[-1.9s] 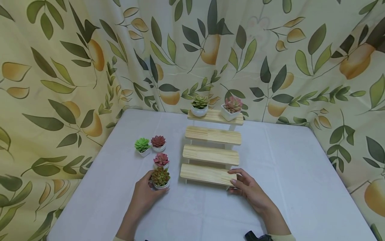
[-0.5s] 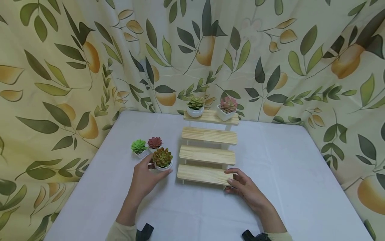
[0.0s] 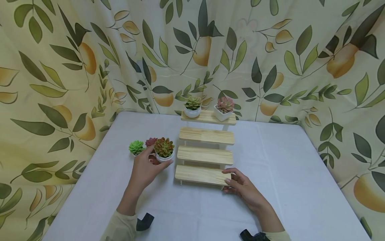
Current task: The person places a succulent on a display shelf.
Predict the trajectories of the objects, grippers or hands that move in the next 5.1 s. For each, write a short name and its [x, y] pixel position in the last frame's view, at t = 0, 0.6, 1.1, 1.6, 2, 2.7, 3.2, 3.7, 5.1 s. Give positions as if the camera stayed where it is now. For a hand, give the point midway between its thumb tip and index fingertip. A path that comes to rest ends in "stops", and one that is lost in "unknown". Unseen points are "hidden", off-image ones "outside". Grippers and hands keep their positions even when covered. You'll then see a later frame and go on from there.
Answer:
olive-brown succulent in round white pot: [164, 150] [169, 142] [177, 139] [185, 134] [187, 131] [189, 130] stops
left hand: [173, 152] [179, 145] [186, 142] [194, 137] [196, 135] [198, 132] stops

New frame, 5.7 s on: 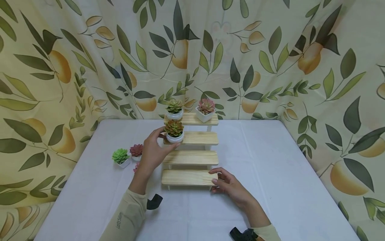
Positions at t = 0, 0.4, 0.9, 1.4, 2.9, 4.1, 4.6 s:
left hand: [180, 135] [175, 137] [169, 141] [165, 146] [154, 161] [149, 167] [149, 169]

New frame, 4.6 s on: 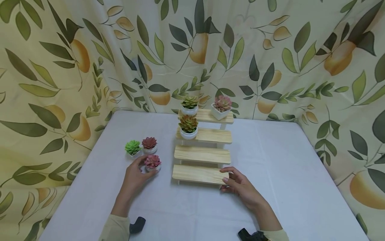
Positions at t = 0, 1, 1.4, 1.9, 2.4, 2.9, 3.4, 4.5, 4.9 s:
pink succulent in round white pot: [153, 163] [153, 164] [153, 163] [153, 163] [156, 161] [161, 160] [168, 158] [194, 151] [201, 145]
left hand: [160, 163] [160, 164] [161, 164] [161, 163] [164, 161] [171, 160] [178, 159] [203, 152] [210, 146]

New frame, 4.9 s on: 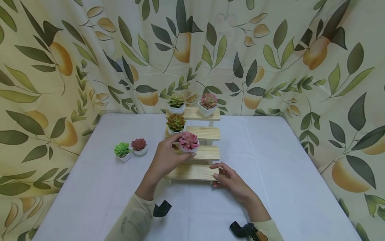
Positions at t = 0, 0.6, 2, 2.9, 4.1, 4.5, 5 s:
pink succulent in round white pot: [189, 143] [199, 140] [206, 129] stops
left hand: [198, 143] [208, 141] [216, 130] [213, 129] [210, 132] [208, 137] [206, 142]

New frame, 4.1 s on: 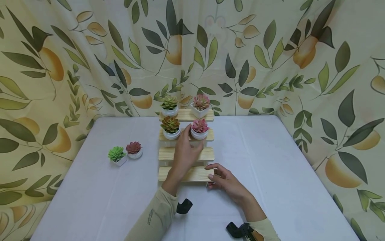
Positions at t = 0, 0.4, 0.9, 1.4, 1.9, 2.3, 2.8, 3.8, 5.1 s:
left hand: [204, 133] [202, 138] [199, 143] [193, 148] [181, 154] [166, 156] [145, 159] [121, 159] [122, 153]

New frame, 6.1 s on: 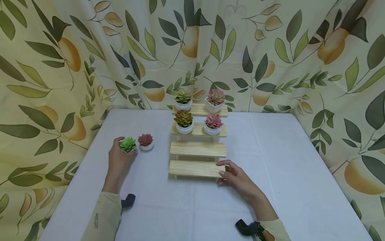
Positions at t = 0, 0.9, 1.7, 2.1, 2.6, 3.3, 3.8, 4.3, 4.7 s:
bright green succulent in white pot: [128, 145] [127, 144] [137, 143] [145, 143] [158, 143] [174, 144] [180, 144] stops
left hand: [137, 144] [137, 143] [147, 143] [156, 143] [169, 143] [185, 145] [191, 145] stops

